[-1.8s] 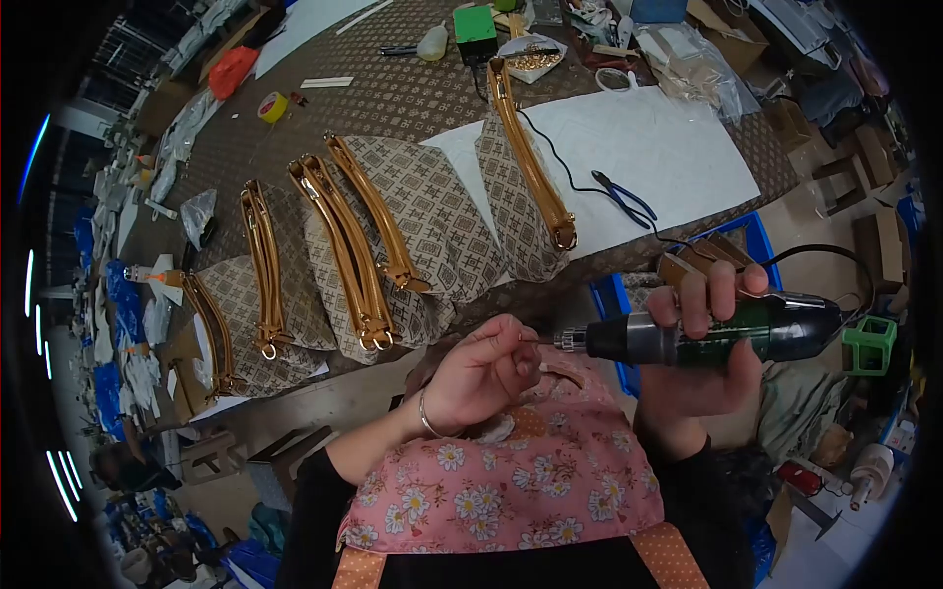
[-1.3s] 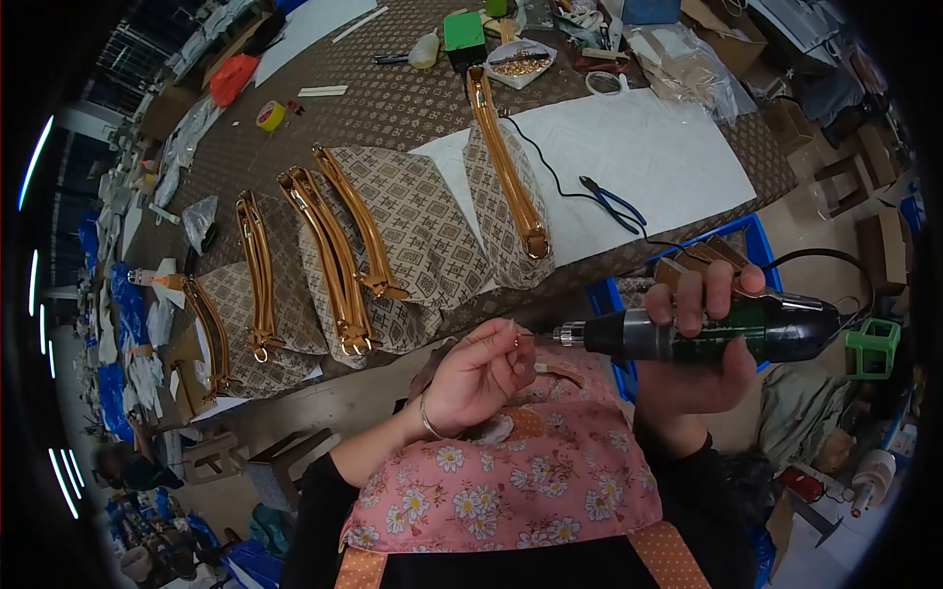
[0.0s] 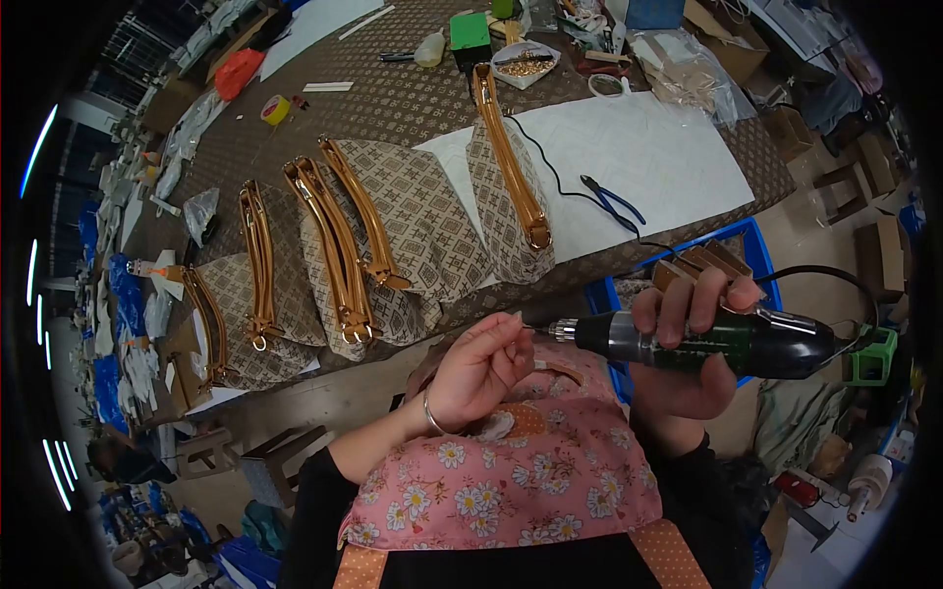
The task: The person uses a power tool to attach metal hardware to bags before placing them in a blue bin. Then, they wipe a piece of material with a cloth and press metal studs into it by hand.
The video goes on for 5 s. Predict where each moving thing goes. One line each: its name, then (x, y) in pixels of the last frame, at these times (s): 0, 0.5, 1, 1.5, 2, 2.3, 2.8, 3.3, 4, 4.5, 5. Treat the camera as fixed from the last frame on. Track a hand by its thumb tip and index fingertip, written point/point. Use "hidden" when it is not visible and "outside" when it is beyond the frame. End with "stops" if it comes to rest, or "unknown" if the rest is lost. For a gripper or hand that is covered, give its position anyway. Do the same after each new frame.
green and black electric screwdriver: (701, 340) (720, 332) (747, 305) (741, 272) (715, 241) (709, 232) (706, 243) (729, 259) (742, 333) (691, 297) (663, 305)
left hand: (505, 321)/(511, 330) (519, 322)/(532, 329) (511, 231)/(519, 221) (538, 203)/(546, 202) (538, 203)/(542, 203) (535, 205)/(539, 203) (539, 204)/(543, 202) (546, 211)/(551, 212) (542, 222)/(546, 212) (487, 303)/(506, 283) (485, 318)/(495, 291)
right hand: (721, 367)/(741, 294) (745, 364)/(762, 290) (785, 330)/(799, 266) (752, 291)/(778, 237) (718, 250)/(747, 205) (713, 242)/(737, 193) (705, 256)/(727, 222) (737, 266)/(717, 235) (737, 405)/(758, 378) (728, 330)/(741, 255) (691, 337)/(704, 256)

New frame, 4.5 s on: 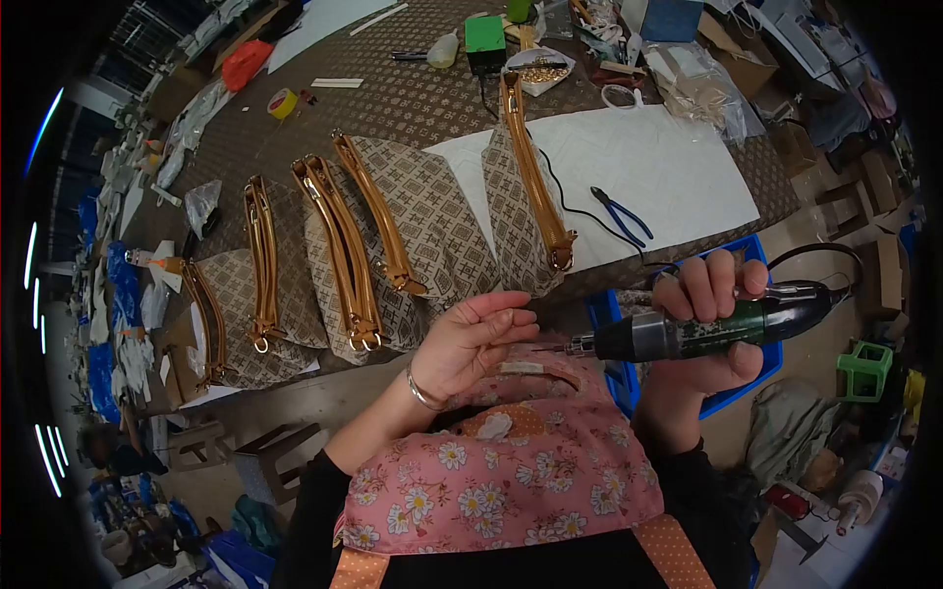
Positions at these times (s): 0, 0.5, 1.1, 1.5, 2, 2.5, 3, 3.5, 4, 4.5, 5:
green and black electric screwdriver: (710, 325) (684, 333) (679, 332) (667, 335) (627, 340) (574, 327) (452, 316) (434, 298) (433, 335) (422, 340) (427, 339)
left hand: (503, 317)/(522, 297) (500, 333)/(511, 305) (508, 333)/(513, 302) (499, 336)/(503, 305) (485, 343)/(490, 311) (367, 267)/(374, 238) (382, 263)/(393, 254) stops
right hand: (743, 359)/(759, 288) (709, 364)/(726, 288) (702, 363)/(721, 292) (692, 367)/(710, 293) (644, 379)/(666, 300) (617, 368)/(652, 272) (445, 349)/(499, 276) (426, 333)/(469, 256) (411, 357)/(448, 306) (397, 371)/(437, 315) (414, 365)/(444, 309)

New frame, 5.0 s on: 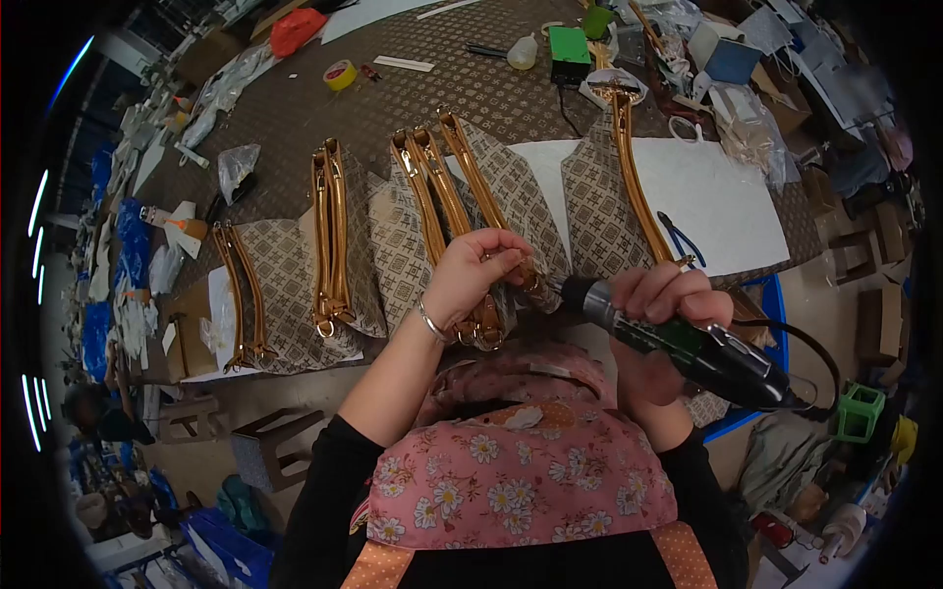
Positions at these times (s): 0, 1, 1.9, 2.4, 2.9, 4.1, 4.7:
green and black electric screwdriver: (678, 339) (465, 411) (552, 424) (565, 469) (567, 473) (581, 463) (580, 435)
left hand: (518, 254)/(526, 250) (259, 370)/(258, 368) (204, 366)/(198, 365) (440, 376)/(442, 367) (451, 375)/(452, 369) (485, 305)/(498, 301) (483, 306)/(494, 304)
right hand: (668, 362)/(692, 314) (471, 443)/(476, 381) (569, 448)/(560, 395) (579, 527)/(635, 469) (572, 524)/(632, 468) (588, 503)/(648, 456) (573, 465)/(630, 412)

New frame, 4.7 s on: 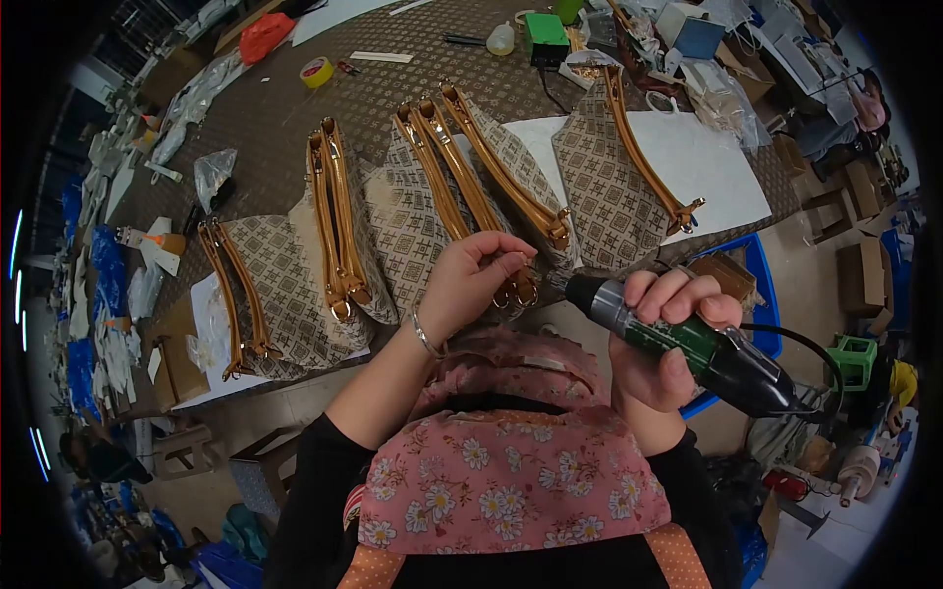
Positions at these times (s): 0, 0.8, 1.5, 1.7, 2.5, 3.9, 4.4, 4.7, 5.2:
green and black electric screwdriver: (678, 339) (668, 344) (665, 373) (636, 370) (548, 402) (645, 386) (643, 375) (643, 371) (637, 382)
left hand: (519, 259)/(529, 256) (520, 258)/(529, 255) (452, 307)/(454, 292) (383, 394)/(385, 390) (256, 358)/(254, 360) (476, 375)/(476, 367) (479, 368)/(479, 360) (480, 363)/(481, 356) (485, 364)/(487, 362)
right hand: (677, 371)/(718, 303) (662, 375)/(690, 320) (690, 413)/(717, 348) (631, 405)/(662, 339) (546, 426)/(575, 365) (707, 409)/(708, 337) (700, 396)/(704, 328) (700, 393)/(702, 323) (682, 414)/(695, 345)

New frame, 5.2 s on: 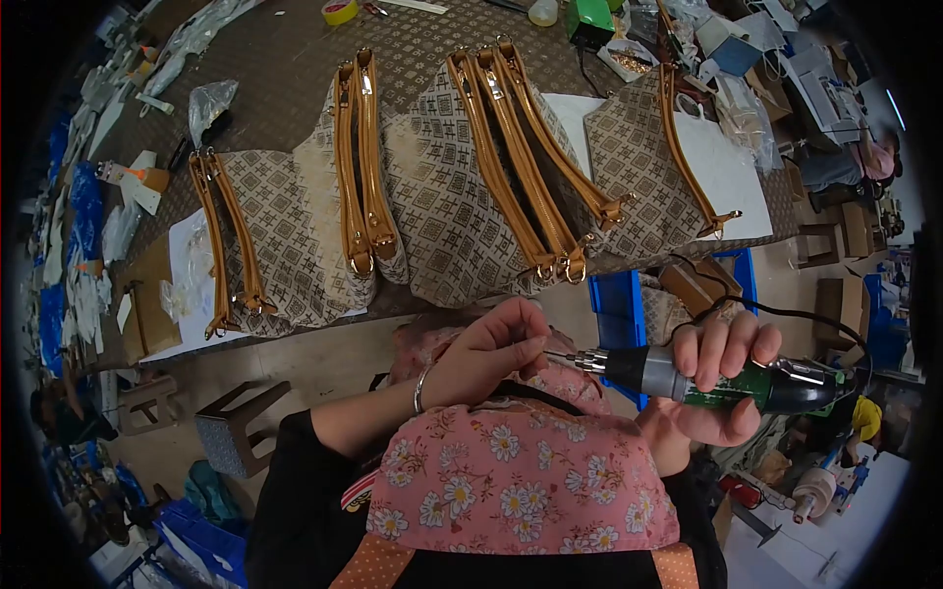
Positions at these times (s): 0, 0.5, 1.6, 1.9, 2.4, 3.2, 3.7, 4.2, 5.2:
green and black electric screwdriver: (713, 378) (719, 378) (713, 324) (711, 326) (706, 334) (695, 383) (499, 409) (445, 439) (569, 453)
left hand: (538, 344)/(538, 340) (545, 262)/(548, 236) (539, 241)/(546, 239) (537, 244)/(542, 239) (539, 245)/(546, 242) (488, 307)/(493, 265) (240, 325)/(239, 327) (234, 306)/(232, 310) (332, 375)/(330, 363)
right hand: (753, 411)/(764, 351) (755, 416)/(770, 356) (717, 351)/(748, 293) (712, 349)/(735, 298) (706, 354)/(724, 313) (711, 422)/(727, 364) (515, 455)/(529, 384) (445, 477)/(462, 414) (629, 508)/(656, 427)

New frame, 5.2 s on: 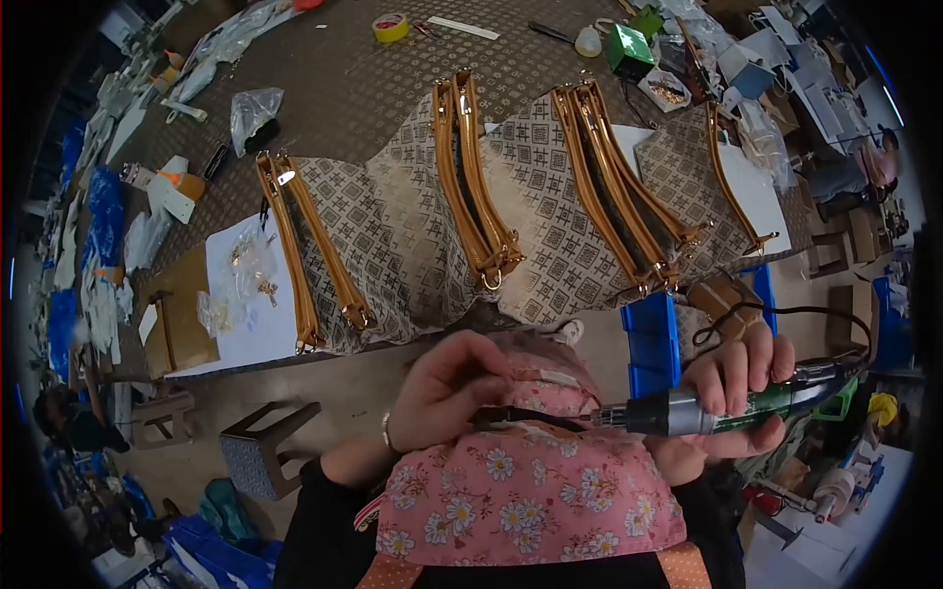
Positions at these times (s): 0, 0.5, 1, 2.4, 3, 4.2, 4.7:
green and black electric screwdriver: (731, 406) (748, 348) (747, 304) (701, 342) (705, 298) (674, 283) (675, 282)
left hand: (496, 384)/(496, 371) (571, 369)/(572, 360) (581, 348)/(577, 340) (520, 325)/(529, 317) (513, 238)/(527, 229) (504, 236)/(516, 230) (506, 234)/(519, 229)
right hand: (779, 427)/(780, 376) (797, 351)/(789, 309) (794, 301)/(783, 258) (735, 379)/(751, 319) (722, 320)/(742, 268) (677, 292)/(695, 258) (674, 291)/(695, 258)

